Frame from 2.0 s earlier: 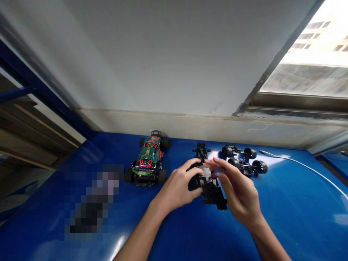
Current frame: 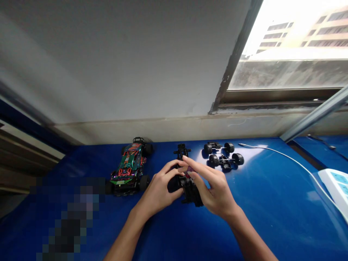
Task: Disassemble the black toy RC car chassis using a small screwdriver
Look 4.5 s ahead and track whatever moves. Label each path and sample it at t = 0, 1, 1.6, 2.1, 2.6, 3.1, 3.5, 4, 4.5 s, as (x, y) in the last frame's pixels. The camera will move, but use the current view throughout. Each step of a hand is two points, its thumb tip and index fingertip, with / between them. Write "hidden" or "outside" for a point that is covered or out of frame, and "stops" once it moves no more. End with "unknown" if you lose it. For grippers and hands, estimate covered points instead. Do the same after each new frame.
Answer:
small purple-handled screwdriver: (189, 173) (188, 172) (193, 174) (179, 179) (178, 175) (200, 162) (202, 161) (199, 167) (197, 168)
left hand: (181, 186)/(186, 175) (184, 189)/(188, 177) (180, 189)/(187, 176) (159, 169)/(167, 159) (158, 166)/(168, 160) (181, 175)/(184, 167) (181, 174)/(185, 171) (174, 172)/(177, 165) (174, 171)/(178, 168)
right hand: (192, 174)/(183, 158) (189, 175)/(183, 166) (188, 176)/(187, 167) (178, 178)/(176, 176) (177, 176)/(175, 173) (205, 155)/(208, 153) (204, 155)/(207, 152) (203, 165)/(209, 159) (203, 167)/(207, 161)

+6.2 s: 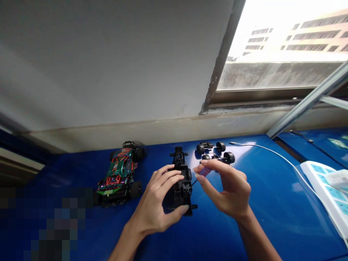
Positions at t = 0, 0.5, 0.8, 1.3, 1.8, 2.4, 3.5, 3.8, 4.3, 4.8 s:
black RC car chassis without wheels: (182, 181) (182, 182) (182, 182) (182, 182) (177, 173) (185, 187) (190, 195) (191, 194) (190, 198) (190, 197)
small purple-handled screwdriver: (201, 174) (196, 175) (194, 176) (190, 180) (184, 171) (178, 187) (183, 165) (189, 164) (187, 169) (184, 169)
left hand: (185, 206)/(185, 180) (187, 210)/(187, 184) (189, 211)/(187, 182) (191, 216)/(190, 181) (166, 191)/(174, 165) (166, 192)/(174, 167) (186, 199)/(187, 192) (185, 202)/(186, 196) (185, 204)/(186, 195) (183, 195)/(183, 187)
right hand: (200, 177)/(201, 162) (194, 180)/(193, 169) (193, 181)/(190, 169) (187, 183)/(184, 177) (189, 175)/(180, 164) (184, 185)/(169, 178) (189, 163)/(180, 149) (189, 165)/(185, 154) (187, 167)/(180, 159) (183, 166)/(177, 157)

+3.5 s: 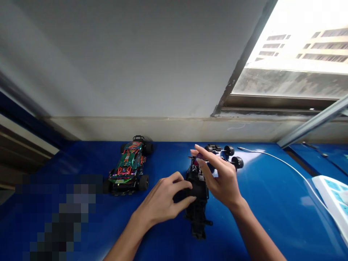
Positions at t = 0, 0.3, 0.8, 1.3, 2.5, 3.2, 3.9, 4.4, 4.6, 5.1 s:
left hand: (193, 197)/(194, 190) (191, 200)/(193, 194) (192, 202)/(193, 193) (190, 193)/(191, 185) (193, 195)/(188, 180) stops
right hand: (201, 162)/(195, 147) (200, 163)/(198, 152) (198, 165)/(194, 156) (195, 164)/(190, 154) (199, 164)/(190, 148) (191, 164)/(187, 158) (192, 163)/(186, 155) (188, 161)/(188, 157) (196, 164)/(185, 151) (194, 166)/(183, 154)

